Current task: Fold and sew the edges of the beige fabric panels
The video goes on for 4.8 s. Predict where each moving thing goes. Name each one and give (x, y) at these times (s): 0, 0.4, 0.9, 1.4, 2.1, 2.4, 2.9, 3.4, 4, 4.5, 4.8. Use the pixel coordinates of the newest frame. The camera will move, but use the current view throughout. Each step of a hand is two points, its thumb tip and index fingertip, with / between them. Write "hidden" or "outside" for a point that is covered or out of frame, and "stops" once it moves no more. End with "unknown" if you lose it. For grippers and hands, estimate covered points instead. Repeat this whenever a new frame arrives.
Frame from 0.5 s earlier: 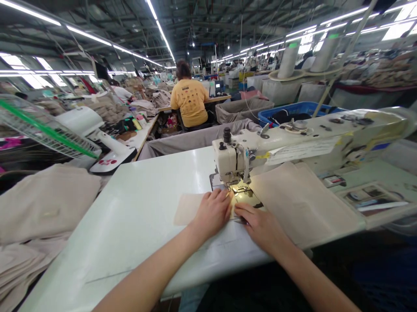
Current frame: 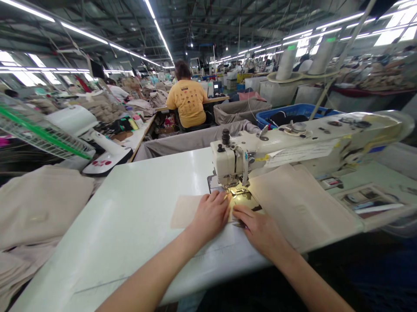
beige fabric panel: (198, 211) (198, 211) (199, 200) (197, 189) (235, 242) (233, 240) (225, 213) (225, 209) (226, 210) (235, 236) (229, 241)
small metal thread snips: (238, 224) (239, 223) (238, 221) (236, 211) (241, 224) (243, 236) (234, 213) (246, 217) (248, 216) (245, 223) (238, 233)
left hand: (229, 208)/(231, 200) (228, 212)/(231, 202) (228, 218)/(230, 213) (224, 200)/(228, 196) (229, 226)/(232, 222) (227, 230)/(232, 220) (223, 207)/(225, 203) (222, 207)/(227, 198) (222, 208)/(227, 199) (224, 223)/(226, 222) (221, 221)/(226, 213)
right hand: (249, 225)/(231, 216) (248, 224)/(232, 214) (246, 221)/(231, 211) (243, 212)/(228, 204) (245, 224)/(232, 216) (248, 233)/(236, 225) (239, 214)/(229, 208) (247, 218)/(241, 216) (244, 214)/(242, 216) (241, 220)/(234, 217) (236, 230)/(231, 230)

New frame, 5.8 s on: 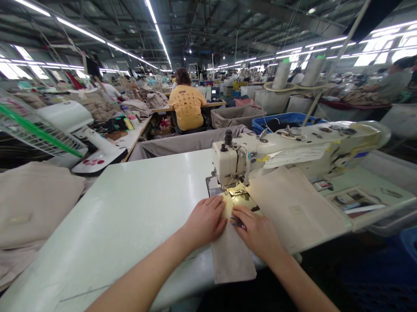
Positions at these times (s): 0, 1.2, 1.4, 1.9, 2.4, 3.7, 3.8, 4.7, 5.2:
beige fabric panel: (229, 237) (226, 221) (225, 218) (226, 217) (225, 211) (218, 211) (217, 212) hidden hidden
small metal thread snips: (237, 223) (234, 215) (233, 212) (234, 214) (233, 208) (250, 214) (250, 213) (285, 230) (297, 228)
left hand: (224, 219)/(227, 207) (225, 214)/(228, 209) (224, 212)/(227, 205) (225, 214)/(228, 209) (223, 211)/(228, 204) (218, 213)/(222, 205) (217, 219)/(219, 210) (217, 211)/(219, 198) (217, 210)/(218, 198)
right hand: (236, 221)/(231, 217) (237, 217)/(231, 212) (236, 214)/(230, 209) (237, 216)/(231, 211) (234, 211)/(230, 205) (249, 213)/(242, 207) (249, 213)/(242, 207) (279, 233)/(283, 231) (283, 222)/(292, 236)

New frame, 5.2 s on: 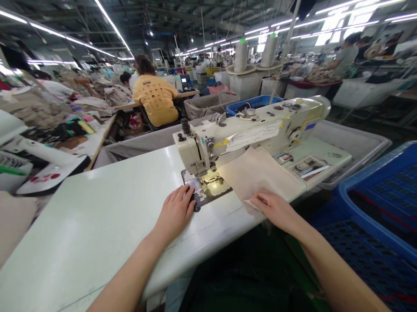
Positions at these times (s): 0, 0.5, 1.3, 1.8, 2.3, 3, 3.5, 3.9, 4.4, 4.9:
beige fabric panel: (259, 179) (241, 194) (196, 205) (189, 212) (189, 215) (190, 217) (189, 217) (187, 214) stops
small metal thread snips: (262, 200) (234, 227) (231, 194) (228, 205) (230, 207) (230, 207) (230, 207) (227, 203) stops
left hand: (193, 201)/(194, 190) (229, 222)/(238, 218) (168, 213)/(168, 227) (158, 221)/(158, 217) (162, 230)/(171, 221) (161, 230)/(170, 224) (161, 229)/(170, 224) (161, 225)/(170, 225) stops
right hand: (250, 198)/(259, 209) (231, 222)/(231, 225) (218, 195)/(228, 191) (217, 206)/(218, 209) (218, 208)/(220, 210) (218, 208)/(220, 210) (217, 209)/(219, 210) (216, 203)/(217, 206) stops

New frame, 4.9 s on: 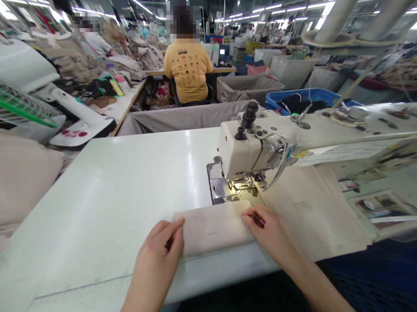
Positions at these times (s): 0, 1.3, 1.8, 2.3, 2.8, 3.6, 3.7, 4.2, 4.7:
beige fabric panel: (214, 227) (219, 199) (220, 190) (219, 189) (219, 189) (218, 186) (217, 184) (213, 170) (212, 169)
small metal thread snips: (257, 219) (235, 237) (234, 226) (235, 227) (236, 227) (237, 226) (237, 223) (236, 209) (238, 214)
left hand: (182, 228)/(186, 223) (223, 185)/(221, 173) (224, 177)/(227, 169) (224, 177)/(227, 169) (224, 178)/(225, 169) (233, 220)/(237, 218) (231, 219)/(236, 217) (226, 199)/(233, 195) (225, 198)/(234, 193)
right hand: (246, 216)/(246, 223) (236, 235)/(233, 233) (236, 223)/(231, 221) (237, 224)/(233, 224) (237, 224)/(232, 222) (242, 226)/(231, 212) (241, 222)/(231, 211) (240, 211)/(228, 197) (243, 215)/(232, 201)

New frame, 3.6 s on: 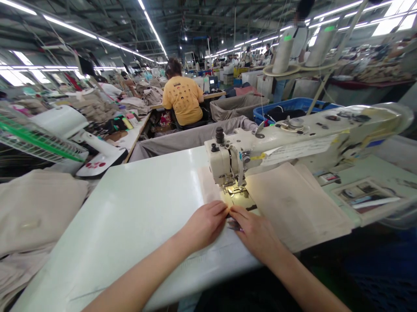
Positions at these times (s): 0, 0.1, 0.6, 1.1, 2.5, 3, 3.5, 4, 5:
beige fabric panel: (214, 192) (213, 190) (209, 179) (207, 178) (199, 220) (196, 197) stops
small metal thread snips: (234, 225) (233, 223) (231, 211) (234, 215) (237, 228) (230, 207) (232, 217) stops
left hand: (227, 218)/(232, 218) (226, 218)/(231, 217) (221, 202)/(227, 199) (220, 201)/(228, 196) (231, 230)/(235, 219) (224, 204)/(226, 200) (221, 201)/(227, 194) stops
right hand: (238, 225)/(228, 214) (236, 221)/(227, 213) (234, 211)/(224, 201) (238, 215)/(228, 204) (243, 226)/(231, 217) (233, 207)/(225, 201) (236, 218)/(227, 208) stops

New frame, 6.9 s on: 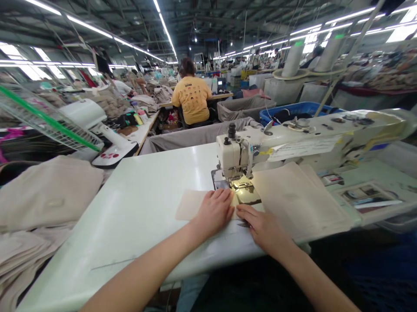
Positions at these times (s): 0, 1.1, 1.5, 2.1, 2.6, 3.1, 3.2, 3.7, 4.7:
beige fabric panel: (204, 205) (203, 200) (204, 199) (203, 182) (203, 182) (204, 181) (204, 181) (203, 181) (234, 229)
small metal thread snips: (244, 224) (241, 216) (242, 219) (236, 201) (238, 210) (237, 211) (237, 211) (236, 211) (241, 214)
left hand: (233, 207)/(234, 198) (233, 201)/(234, 194) (233, 215)/(237, 209) (230, 195)/(231, 198) (227, 195)/(232, 189) (225, 195)/(231, 187) (225, 194)/(230, 187) (225, 193)/(229, 185) (232, 200)/(235, 198)
right hand: (255, 224)/(235, 214) (251, 214)/(234, 208) (254, 221)/(235, 207) (243, 200)/(230, 196) (246, 211)/(233, 200) (246, 211)/(232, 201) (246, 211)/(232, 201) (244, 209)/(232, 200) (247, 216)/(234, 205)

